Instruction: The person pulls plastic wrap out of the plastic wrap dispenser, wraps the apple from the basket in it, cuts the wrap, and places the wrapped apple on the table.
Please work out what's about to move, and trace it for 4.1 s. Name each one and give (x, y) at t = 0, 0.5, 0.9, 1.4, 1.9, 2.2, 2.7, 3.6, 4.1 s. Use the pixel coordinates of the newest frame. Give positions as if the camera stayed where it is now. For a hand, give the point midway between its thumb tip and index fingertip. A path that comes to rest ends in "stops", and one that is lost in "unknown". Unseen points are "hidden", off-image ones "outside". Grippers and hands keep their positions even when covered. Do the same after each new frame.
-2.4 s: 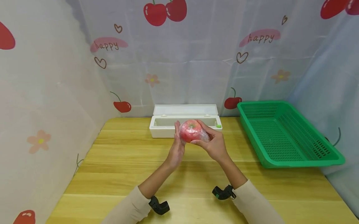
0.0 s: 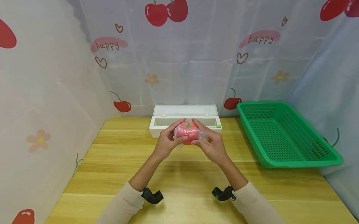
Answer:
red apple in plastic wrap: (188, 133) (186, 131) (186, 131) (185, 129) (186, 130) (183, 127) (181, 127) (186, 132) (186, 133)
left hand: (188, 128) (187, 127) (186, 126) (184, 125) (185, 125) (183, 123) (181, 123) (185, 128) (185, 127)

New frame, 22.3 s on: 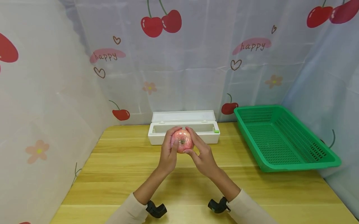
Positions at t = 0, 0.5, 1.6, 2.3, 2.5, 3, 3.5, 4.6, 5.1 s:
left hand: (181, 134) (180, 133) (180, 134) (178, 132) (179, 131) (177, 132) (176, 131) (173, 131) (173, 127)

